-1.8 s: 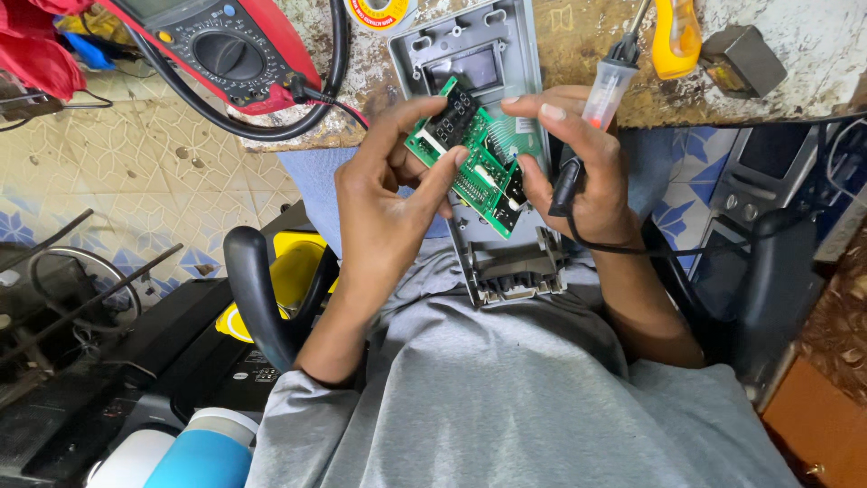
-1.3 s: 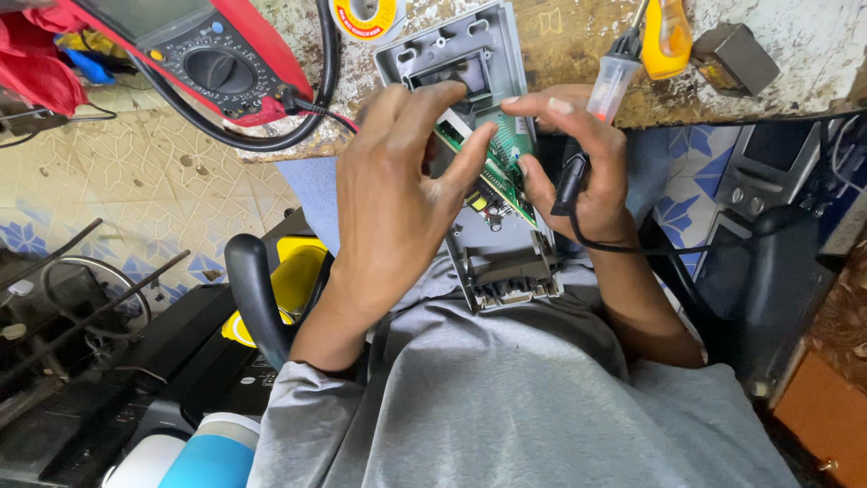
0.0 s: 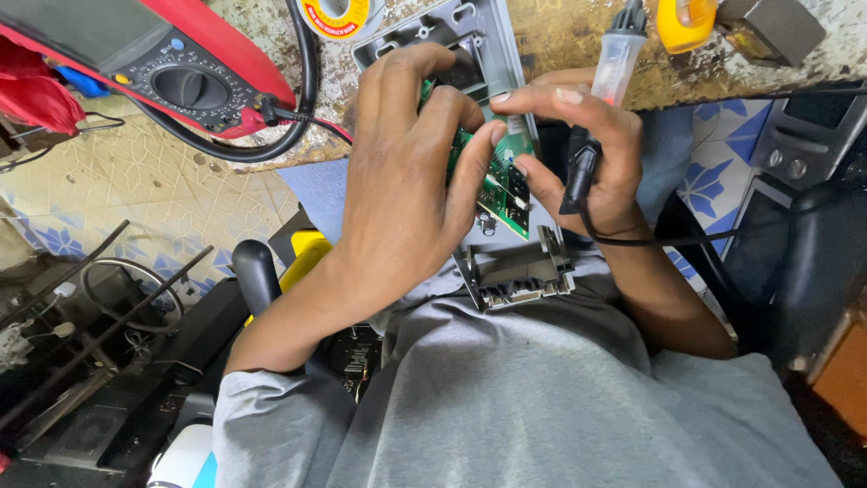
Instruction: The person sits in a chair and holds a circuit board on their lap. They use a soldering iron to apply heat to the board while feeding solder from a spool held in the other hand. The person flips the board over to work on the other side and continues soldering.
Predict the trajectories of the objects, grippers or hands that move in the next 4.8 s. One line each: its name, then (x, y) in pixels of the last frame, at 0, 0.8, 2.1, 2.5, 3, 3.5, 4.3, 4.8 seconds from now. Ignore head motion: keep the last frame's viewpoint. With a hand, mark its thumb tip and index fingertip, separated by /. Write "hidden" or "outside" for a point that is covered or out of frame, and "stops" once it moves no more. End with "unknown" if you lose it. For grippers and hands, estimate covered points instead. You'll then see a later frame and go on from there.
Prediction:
soldering iron with clear and black handle: (611, 79) (659, 141) (692, 242) (700, 233) (688, 249) (673, 251) (661, 251) (655, 248)
right hand: (519, 157)/(555, 97) (566, 231)/(600, 173) (721, 258)/(664, 275) (730, 249)/(685, 251) (691, 268)/(705, 254) (672, 279)/(700, 258) (668, 280)/(688, 258) (664, 275)/(682, 254)

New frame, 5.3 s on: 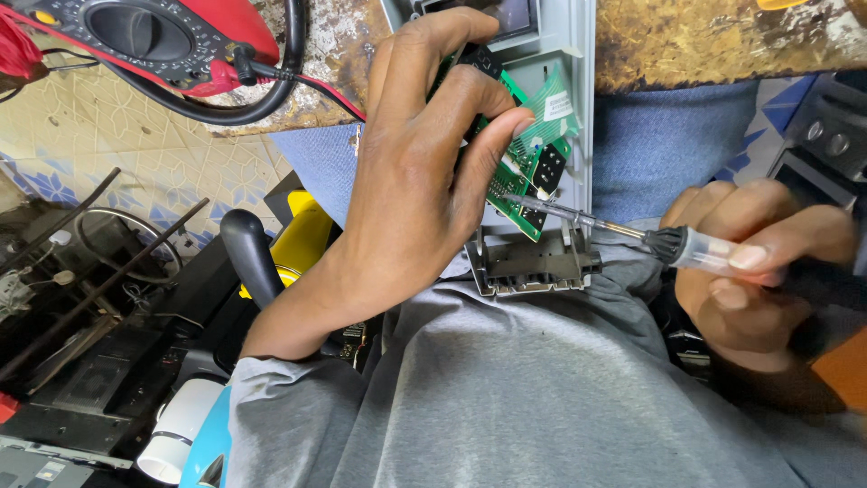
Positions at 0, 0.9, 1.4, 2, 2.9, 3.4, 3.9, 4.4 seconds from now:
right hand: (717, 279)/(751, 263) (719, 275)/(743, 251) (717, 274)/(741, 249) (717, 267)/(741, 247) (708, 277)/(738, 256) (715, 280)/(748, 267) (722, 277)/(752, 260) (712, 284)/(740, 259)

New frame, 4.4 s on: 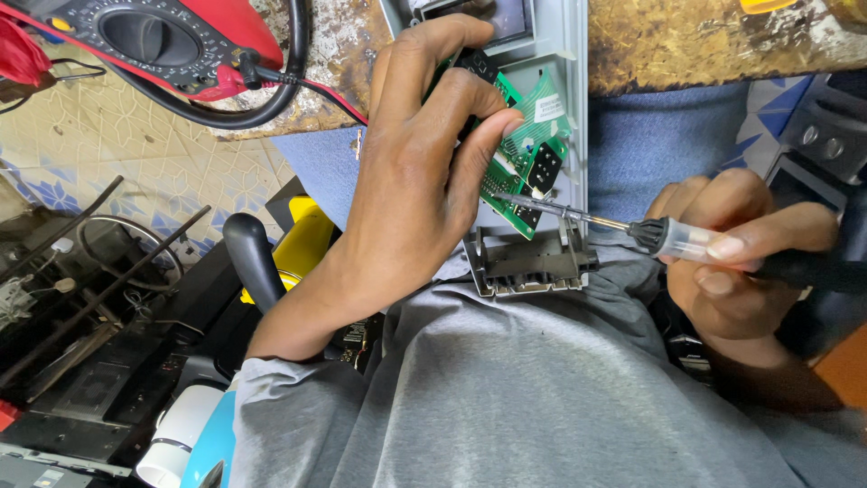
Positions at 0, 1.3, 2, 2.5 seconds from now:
green circuit board: (501, 153) (502, 153) (515, 152) (519, 153)
soldering iron with clear and black handle: (695, 244) (715, 249) stops
right hand: (705, 277)/(731, 252) (725, 273)/(755, 257) (724, 281)/(754, 258) (729, 286)/(748, 260)

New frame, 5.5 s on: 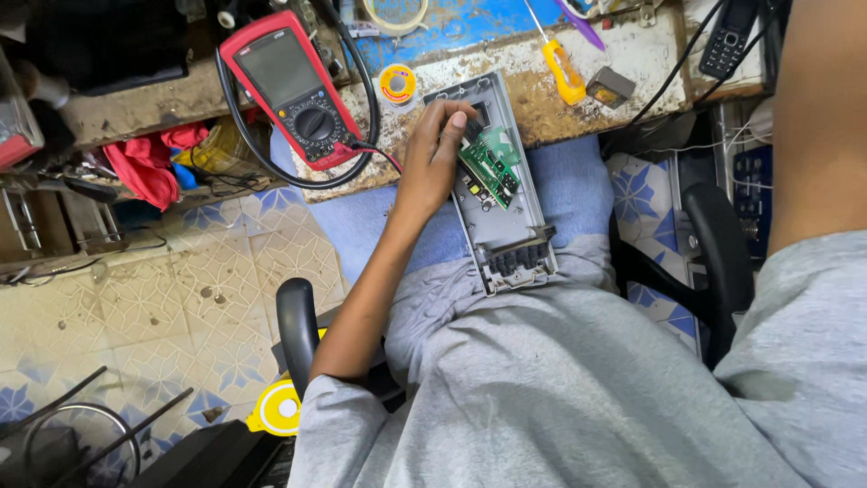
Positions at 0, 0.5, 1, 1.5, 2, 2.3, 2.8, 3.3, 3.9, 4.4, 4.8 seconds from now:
green circuit board: (486, 164) (484, 156) (484, 152) (487, 158) (492, 156) (499, 152) (498, 155) (493, 155) (495, 145) stops
left hand: (462, 112)/(474, 112) (454, 106)/(472, 116) (451, 107)/(469, 114) (455, 106)/(469, 115) (461, 107)/(480, 102) (477, 112)/(493, 94) (496, 105)/(503, 101) (492, 102)/(499, 108) (489, 102)/(495, 103) stops

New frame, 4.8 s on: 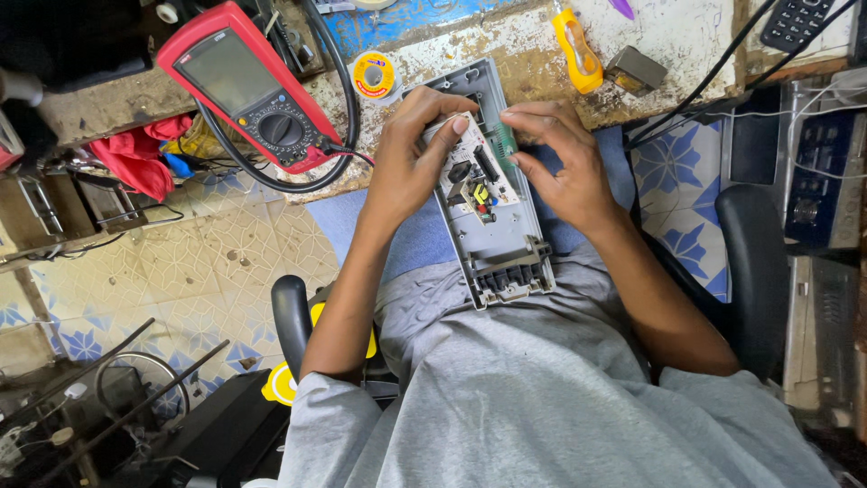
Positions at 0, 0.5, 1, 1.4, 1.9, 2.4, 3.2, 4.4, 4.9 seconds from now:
green circuit board: (474, 165) (472, 161) (474, 161) (473, 162) (474, 166) (474, 176) (469, 184) (461, 203) (463, 206)
left hand: (465, 117)/(476, 111) (467, 113)/(477, 105) (469, 111)/(479, 103) (469, 112)/(477, 105) (465, 119)/(478, 110) (466, 134)/(481, 118) (434, 145)/(450, 142) (426, 125)/(447, 146) (431, 124)/(455, 142)
right hand: (513, 153)/(503, 119) (510, 151)/(503, 121) (511, 150)/(502, 125) (510, 151)/(504, 123) (511, 149)/(502, 124) (509, 151)/(500, 121) (500, 156)/(487, 129) unknown

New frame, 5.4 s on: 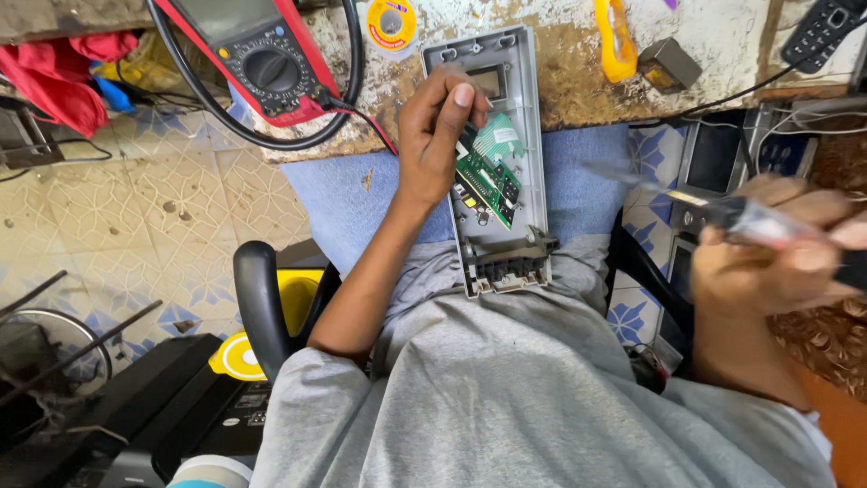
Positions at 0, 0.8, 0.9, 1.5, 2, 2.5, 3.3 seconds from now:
green circuit board: (482, 176) (493, 159) (493, 158) (495, 159) (495, 157) (495, 157) (505, 172)
soldering iron with clear and black handle: (772, 228) (619, 189) (615, 190) (610, 191) (610, 191) (648, 185) (744, 174)
left hand: (466, 89)/(483, 114) (466, 76)/(481, 103) (465, 77)/(481, 104) (464, 78)/(481, 105) (466, 80)/(481, 106) (463, 80)/(480, 106) (432, 68)/(458, 103)
right hand: (822, 253)/(823, 224) (642, 178)/(656, 180) (637, 178)/(652, 181) (630, 181)/(647, 182) (631, 181)/(646, 182) (672, 172)/(684, 175) (782, 170)/(786, 171)

